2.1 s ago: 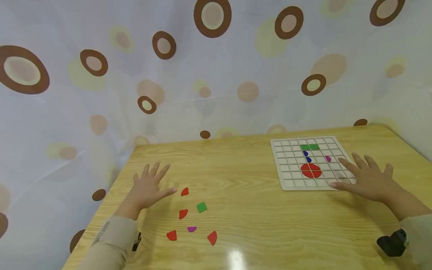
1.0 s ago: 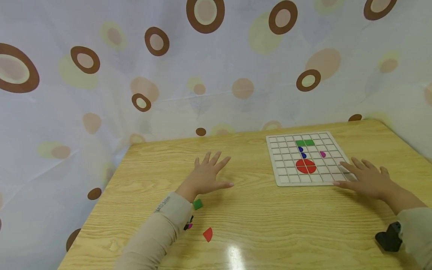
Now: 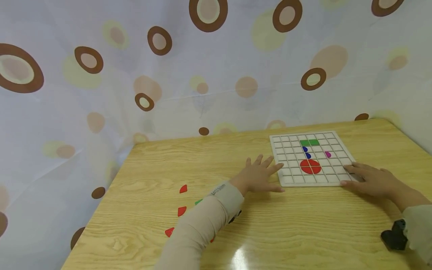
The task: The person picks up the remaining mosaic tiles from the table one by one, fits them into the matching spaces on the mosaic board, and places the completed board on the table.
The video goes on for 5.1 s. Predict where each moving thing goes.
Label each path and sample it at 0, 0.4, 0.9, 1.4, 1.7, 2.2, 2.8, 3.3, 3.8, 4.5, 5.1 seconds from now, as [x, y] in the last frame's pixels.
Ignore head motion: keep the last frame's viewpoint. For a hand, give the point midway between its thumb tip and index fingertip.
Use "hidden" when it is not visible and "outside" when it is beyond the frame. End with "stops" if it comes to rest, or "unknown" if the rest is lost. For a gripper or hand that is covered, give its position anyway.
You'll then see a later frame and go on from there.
white grid mosaic board: [312, 157] [312, 157] [312, 158] [311, 158] [310, 158] [309, 159] [303, 162] [296, 165] [287, 167] [273, 171] [265, 174]
left hand: [286, 174] [293, 173] stops

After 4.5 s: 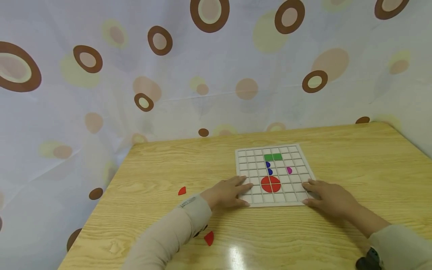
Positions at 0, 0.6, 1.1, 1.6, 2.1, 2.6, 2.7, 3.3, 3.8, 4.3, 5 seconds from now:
white grid mosaic board: [273, 174] [265, 177] stops
right hand: [303, 190] [297, 195] [296, 196] [299, 196] stops

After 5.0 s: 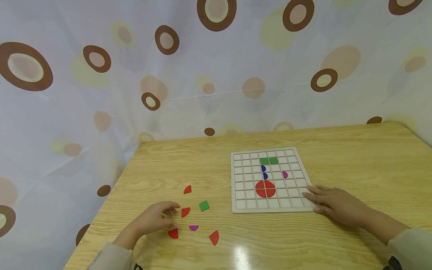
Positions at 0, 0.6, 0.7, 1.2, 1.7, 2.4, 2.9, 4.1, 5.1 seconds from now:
red quarter-circle tile: [173, 234] [173, 234] [173, 234] [175, 233] [177, 231] [184, 227] [203, 216] [252, 194] [284, 188]
left hand: [187, 213] [182, 227] [182, 227] [184, 229] [185, 227] [190, 220] [209, 210] [256, 188] [286, 183]

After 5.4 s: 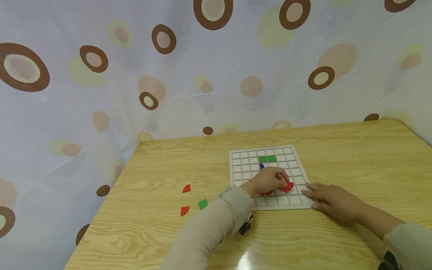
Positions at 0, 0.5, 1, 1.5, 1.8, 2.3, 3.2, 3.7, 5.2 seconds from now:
left hand: [290, 182] [292, 183] [294, 185] [294, 185] [294, 186] [295, 188] [293, 185] [286, 179] [237, 197]

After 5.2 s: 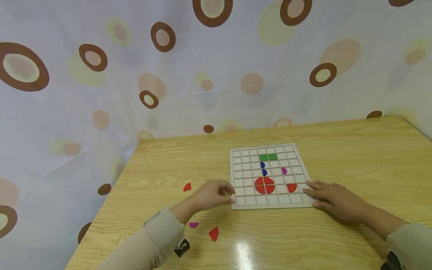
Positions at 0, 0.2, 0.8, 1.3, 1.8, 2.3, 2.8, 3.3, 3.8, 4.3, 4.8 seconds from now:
red quarter-circle tile: [214, 234] [214, 234] [214, 234] [214, 234] [216, 235] [216, 235] [217, 232] [220, 219] [231, 211] [248, 200] [258, 190]
left hand: [238, 196] [234, 200] [224, 219] [220, 227] [223, 231] [223, 231] [224, 229] [228, 217] [240, 209] [256, 199] [263, 189]

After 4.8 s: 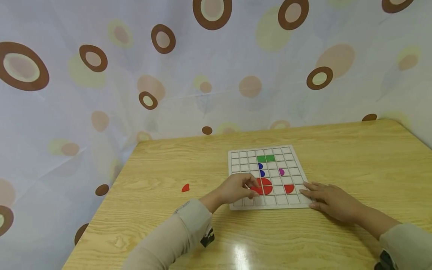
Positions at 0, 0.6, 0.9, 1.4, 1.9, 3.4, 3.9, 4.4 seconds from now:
red quarter-circle tile: [256, 191] [263, 186] [271, 185] [278, 188] stops
left hand: [261, 189] [271, 183] [276, 183] [284, 183] [285, 185] [285, 186] [286, 185] [279, 183]

